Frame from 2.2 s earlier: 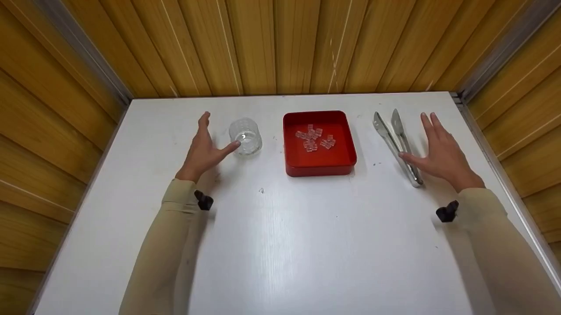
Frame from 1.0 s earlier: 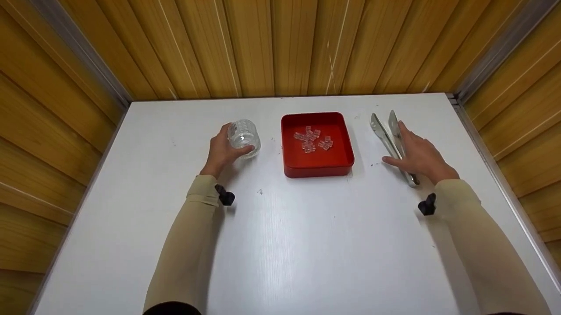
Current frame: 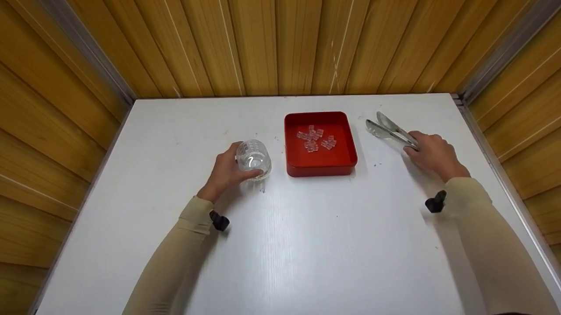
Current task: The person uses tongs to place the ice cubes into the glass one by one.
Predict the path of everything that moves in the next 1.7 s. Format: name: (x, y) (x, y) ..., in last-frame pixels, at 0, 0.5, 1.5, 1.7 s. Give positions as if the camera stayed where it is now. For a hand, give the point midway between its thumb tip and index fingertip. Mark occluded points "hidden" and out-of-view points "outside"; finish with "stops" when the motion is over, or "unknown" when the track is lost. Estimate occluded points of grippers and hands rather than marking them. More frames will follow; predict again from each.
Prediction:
clear drinking glass: (253, 159) (263, 174) (290, 187) (295, 188)
metal tongs: (399, 136) (407, 131) (403, 118) (397, 115)
left hand: (259, 160) (269, 176) (293, 190) (299, 189)
right hand: (410, 145) (416, 138) (411, 125) (405, 123)

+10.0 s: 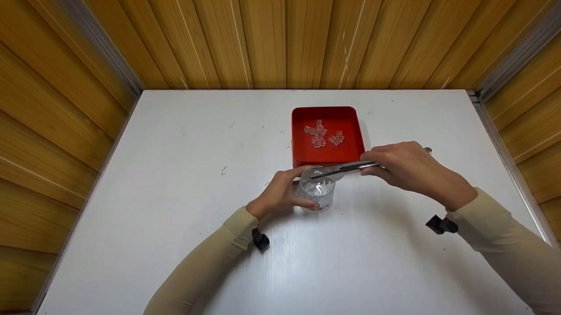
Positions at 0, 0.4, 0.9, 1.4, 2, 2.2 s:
metal tongs: (364, 164) (364, 164) (363, 150) (360, 136) (354, 128) (354, 127)
right hand: (367, 175) (367, 175) (368, 160) (364, 145) (358, 137) (361, 137)

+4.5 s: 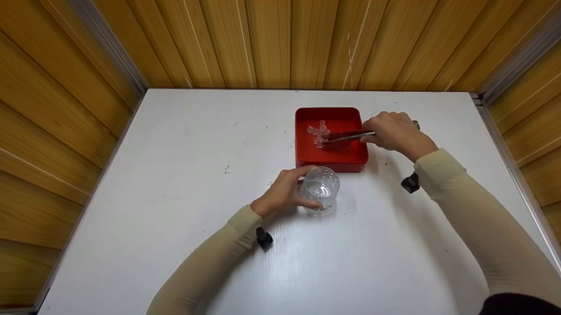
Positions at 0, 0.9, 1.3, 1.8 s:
metal tongs: (363, 134) (363, 133) (366, 131) (373, 127)
right hand: (368, 145) (369, 143) (371, 141) (377, 137)

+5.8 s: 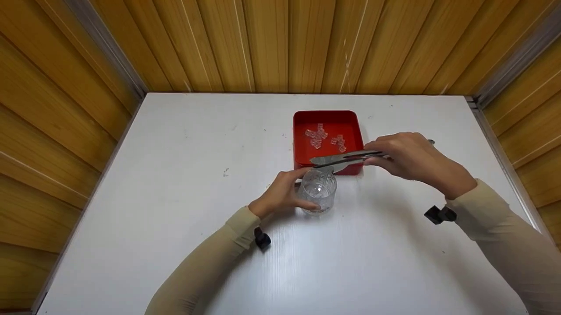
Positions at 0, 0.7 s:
metal tongs: (367, 155) (361, 134)
right hand: (370, 165) (365, 144)

